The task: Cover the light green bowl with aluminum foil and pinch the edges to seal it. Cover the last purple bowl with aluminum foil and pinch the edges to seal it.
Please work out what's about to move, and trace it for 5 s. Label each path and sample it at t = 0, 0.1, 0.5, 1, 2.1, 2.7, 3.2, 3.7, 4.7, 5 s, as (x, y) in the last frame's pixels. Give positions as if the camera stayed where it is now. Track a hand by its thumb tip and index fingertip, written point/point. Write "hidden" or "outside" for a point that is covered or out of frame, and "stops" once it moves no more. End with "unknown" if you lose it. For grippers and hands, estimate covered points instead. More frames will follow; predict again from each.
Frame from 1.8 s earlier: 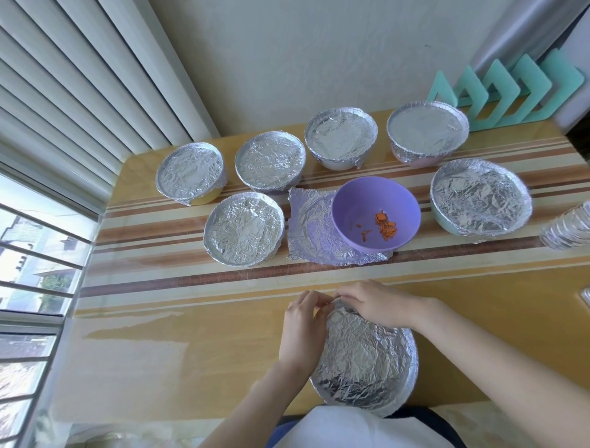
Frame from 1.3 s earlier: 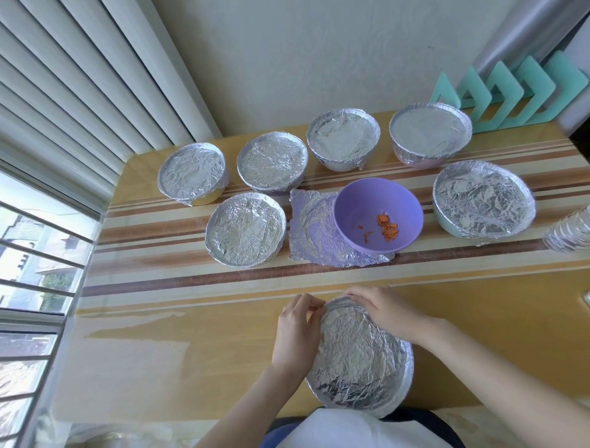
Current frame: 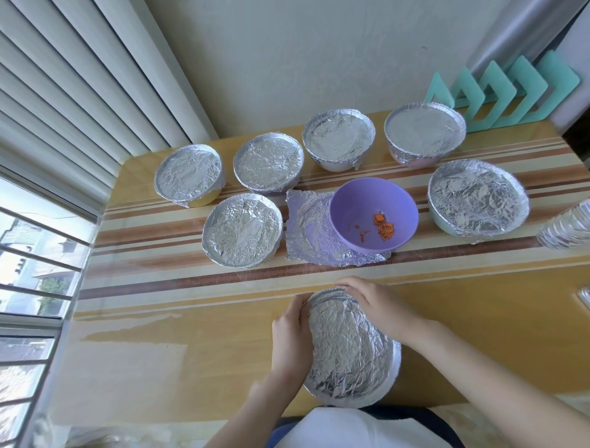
foil-covered light green bowl: (350, 348) (344, 340) (337, 343) (345, 351) (353, 353) (350, 353) (318, 346) (271, 340) (164, 277) (153, 264)
left hand: (302, 305)/(318, 298) (295, 305)/(310, 302) (295, 302)/(308, 296) (297, 309)/(313, 300) (308, 309)/(314, 323) (295, 314)/(305, 321) (257, 321)/(274, 321) (210, 331)/(223, 344) (107, 302)/(125, 298) (107, 295)/(117, 294)
right hand: (346, 287)/(333, 280) (348, 284)/(336, 274) (344, 286)/(335, 280) (346, 289)/(329, 283) (353, 294)/(343, 292) (352, 294)/(345, 297) (330, 291)/(325, 295) (303, 297)/(304, 318) (264, 246)/(280, 245) (271, 251)/(280, 246)

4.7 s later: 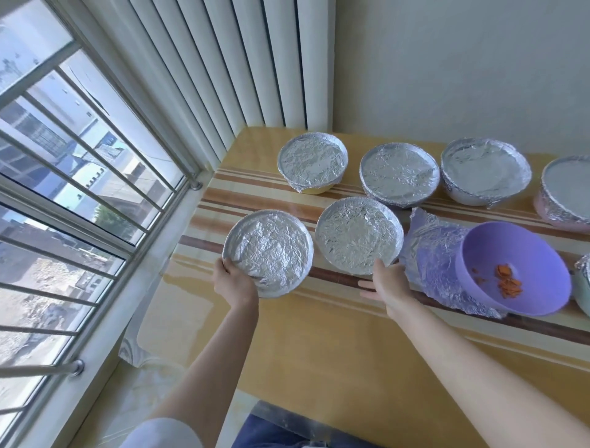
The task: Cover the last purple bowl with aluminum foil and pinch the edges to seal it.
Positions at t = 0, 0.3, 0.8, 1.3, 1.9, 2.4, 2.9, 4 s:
foil-covered light green bowl: (268, 253) (257, 236) (260, 233) stops
purple plastic bowl: (513, 269) (513, 269) (513, 269) (515, 270) (517, 270) (507, 345) (491, 352) (491, 352)
aluminum foil sheet: (441, 264) (441, 264) (441, 264) (441, 264) (437, 260) (468, 242) (503, 267) (514, 354)
left hand: (221, 261)/(234, 261) (219, 253)/(223, 254) (234, 256)/(219, 249) (389, 300)/(413, 281) (413, 290)/(418, 286) (448, 260)/(441, 262) (482, 317)/(489, 319) (460, 313)/(455, 320)
right hand: (378, 259)/(388, 262) (381, 266)/(385, 262) (382, 260)/(389, 269) (496, 302)/(483, 303) (536, 317)/(520, 308) (548, 371)/(537, 369) (576, 322)/(563, 314) (587, 341)/outside

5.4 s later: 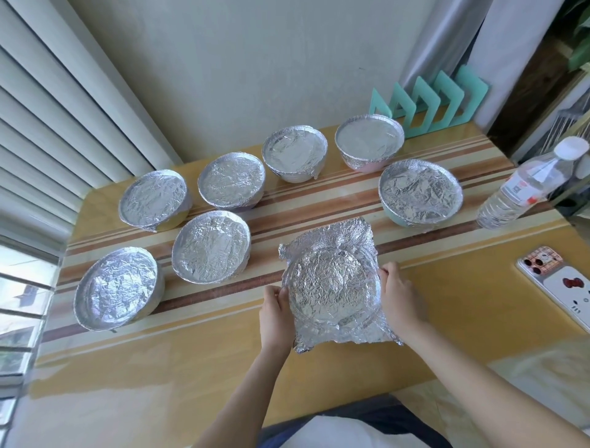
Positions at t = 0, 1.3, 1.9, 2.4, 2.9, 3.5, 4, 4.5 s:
purple plastic bowl: (333, 291) (333, 291) (333, 291) (335, 285) (335, 285) (337, 288) (319, 298) (324, 298)
aluminum foil sheet: (333, 285) (339, 283) (333, 284) (336, 290) (336, 291) (339, 295) (322, 301) (326, 301)
left hand: (282, 287)/(285, 297) (334, 287)/(327, 265) (315, 271)/(308, 249) (293, 263)/(305, 254) (307, 253)/(312, 235) (307, 252)/(314, 251) (278, 289)/(283, 292) (302, 263)/(305, 245)
right hand: (383, 269)/(384, 275) (367, 272)/(357, 250) (341, 264)/(337, 236) (358, 250)/(350, 253) (333, 248)/(320, 230) (335, 250)/(325, 248) (337, 264)/(318, 244) (339, 266)/(332, 244)

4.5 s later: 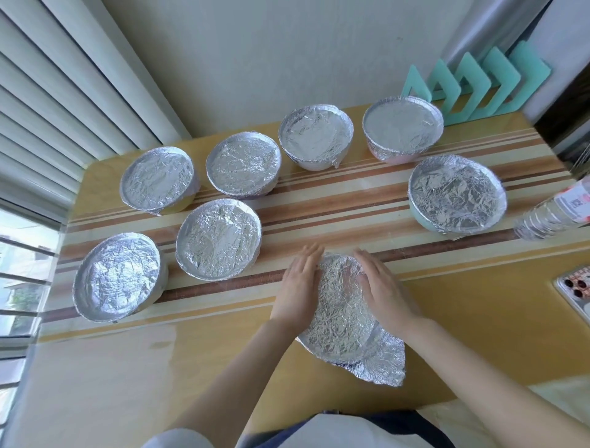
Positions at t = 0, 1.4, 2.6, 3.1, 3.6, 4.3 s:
purple plastic bowl: (339, 309) (333, 310) (358, 336) (363, 345) (365, 347) (362, 352)
aluminum foil sheet: (340, 310) (334, 309) (358, 336) (363, 345) (365, 347) (363, 352)
left hand: (317, 267)/(322, 247) (285, 294)/(294, 272) (312, 294)/(323, 284) (321, 297)/(332, 287) (323, 297)/(328, 298) (329, 298)/(330, 300)
right hand: (358, 273)/(351, 247) (371, 293)/(371, 268) (340, 277)/(331, 275) (361, 282)/(341, 287) (343, 284)/(339, 289) (355, 293)/(336, 292)

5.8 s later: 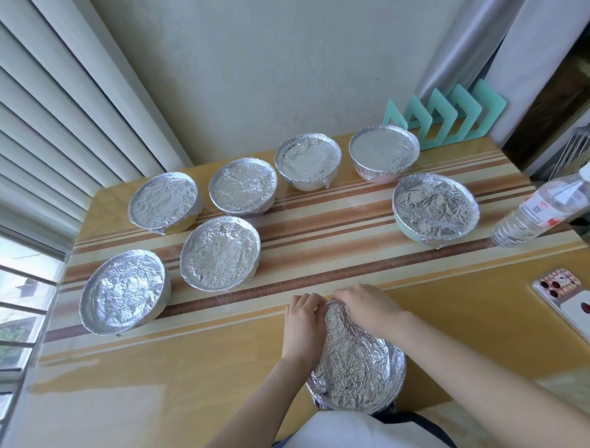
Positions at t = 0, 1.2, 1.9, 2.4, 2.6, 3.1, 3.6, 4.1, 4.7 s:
left hand: (325, 302)/(326, 305) (324, 298)/(328, 300) (312, 303)/(319, 308) (308, 305)/(312, 301) (318, 297)/(321, 298) (316, 302)/(321, 303) (310, 306)/(316, 308) (298, 313)/(306, 314) (315, 303)/(325, 303)
right hand: (356, 299)/(337, 301) (348, 295)/(335, 296) (353, 292)/(340, 284) (354, 292)/(345, 293) (348, 292)/(330, 287) (337, 292)/(330, 298) (336, 293)/(341, 305) (338, 291)/(331, 288) (337, 296)/(324, 292)

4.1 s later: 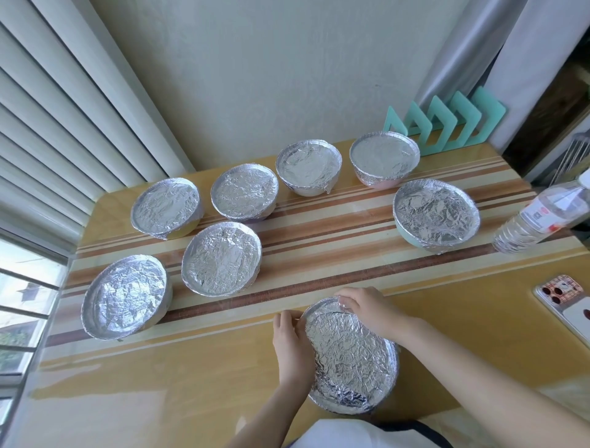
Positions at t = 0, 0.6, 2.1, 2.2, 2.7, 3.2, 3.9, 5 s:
left hand: (299, 318)/(307, 320) (316, 309)/(326, 309) (317, 311)/(321, 308) (315, 310)/(325, 308) (312, 320)/(328, 310) (310, 321)/(326, 308) (313, 310)/(320, 305) (317, 314)/(328, 313)
right hand: (339, 296)/(332, 294) (338, 301)/(324, 298) (346, 303)/(340, 303) (342, 301)/(336, 298) (347, 305)/(333, 307) (340, 303)/(331, 302) (348, 299)/(338, 299) (349, 310)/(332, 301)

